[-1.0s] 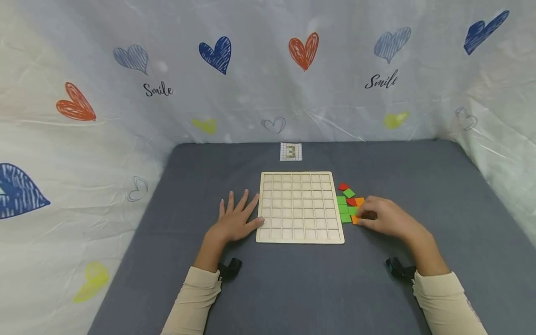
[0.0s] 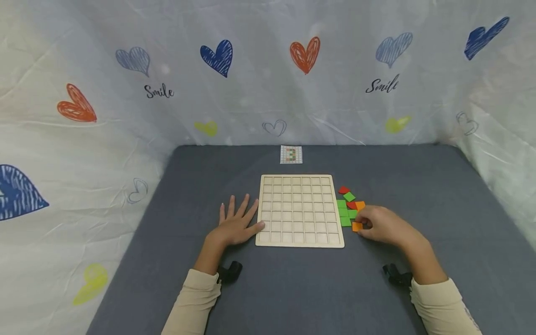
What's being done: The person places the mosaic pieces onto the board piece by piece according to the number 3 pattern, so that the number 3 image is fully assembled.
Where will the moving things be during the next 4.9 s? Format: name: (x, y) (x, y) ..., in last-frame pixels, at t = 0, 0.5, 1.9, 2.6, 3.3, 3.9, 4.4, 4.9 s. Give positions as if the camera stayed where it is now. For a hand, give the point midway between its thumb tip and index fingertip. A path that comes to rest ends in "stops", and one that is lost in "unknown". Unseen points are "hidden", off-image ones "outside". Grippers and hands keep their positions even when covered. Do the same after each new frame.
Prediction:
orange square tile: (357, 226) (355, 219) (306, 197) (295, 191) (292, 190) (288, 189) stops
right hand: (357, 231) (353, 222) (303, 200) (294, 192) (291, 191) (288, 193) stops

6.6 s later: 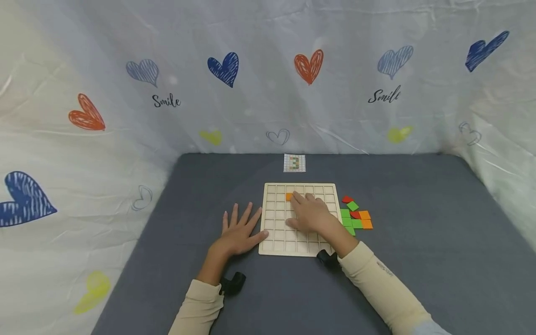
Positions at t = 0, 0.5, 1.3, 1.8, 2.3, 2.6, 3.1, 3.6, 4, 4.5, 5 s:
green square tile: (353, 206) (353, 206) (353, 206) hidden hidden hidden (354, 205) (336, 199) (324, 198) (317, 197) (308, 196)
right hand: (286, 209) (288, 215) (300, 221) (333, 209) (349, 206) (349, 206) (352, 206) (331, 199) (320, 199) (314, 197) (306, 199)

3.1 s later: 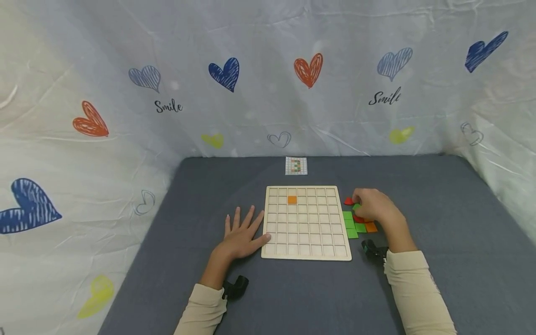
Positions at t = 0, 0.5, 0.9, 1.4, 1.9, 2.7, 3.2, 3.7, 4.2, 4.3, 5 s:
green square tile: (356, 207) (338, 201) (326, 200) (318, 199) (310, 198) (305, 199) stops
right hand: (354, 207) (333, 201) (322, 201) (316, 199) (307, 202) (300, 201) (299, 202) (306, 213) (321, 197) (329, 194) (347, 197)

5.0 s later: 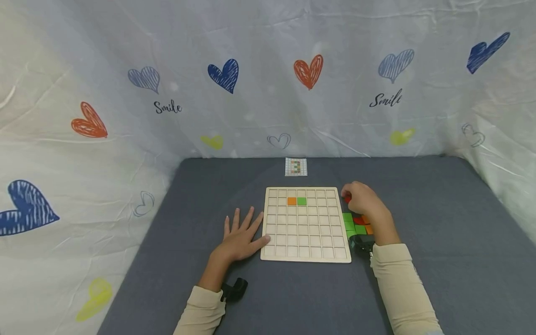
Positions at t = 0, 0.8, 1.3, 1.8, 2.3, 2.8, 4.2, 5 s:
red quarter-circle tile: (348, 198) (347, 196) (341, 194) (325, 198) (316, 202) stops
right hand: (347, 200) (342, 195) (333, 193) (319, 199) (310, 205) (311, 202) (327, 204) (355, 222)

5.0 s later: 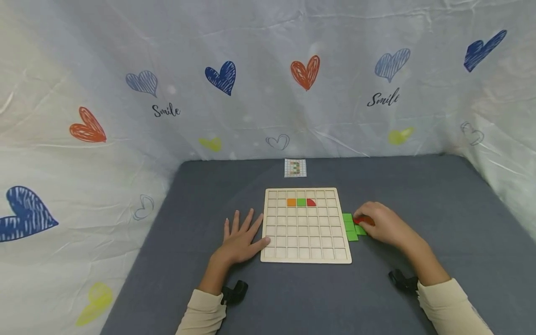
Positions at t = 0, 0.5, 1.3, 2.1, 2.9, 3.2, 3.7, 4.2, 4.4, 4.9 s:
green square tile: (361, 230) (361, 230) (359, 229) (340, 223) (324, 217) (319, 213) (316, 213) stops
right hand: (355, 222) (361, 236) (357, 231) (337, 225) (322, 218) (317, 215) (315, 213) (313, 213) (313, 214) (310, 217)

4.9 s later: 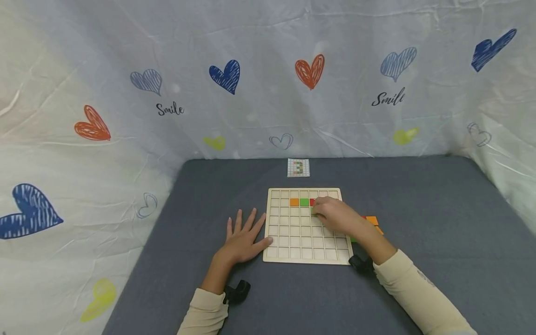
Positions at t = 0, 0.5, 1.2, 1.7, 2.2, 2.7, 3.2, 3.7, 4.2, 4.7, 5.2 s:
orange square tile: (379, 231) (379, 231) (376, 230) (374, 228) (371, 230) (368, 229) (362, 226) (353, 224) (338, 222) (326, 223) (320, 222)
right hand: (313, 217) (317, 238) (372, 236) (374, 232) (370, 231) (366, 231) (360, 229) (349, 227) (336, 225) (322, 224) (318, 223)

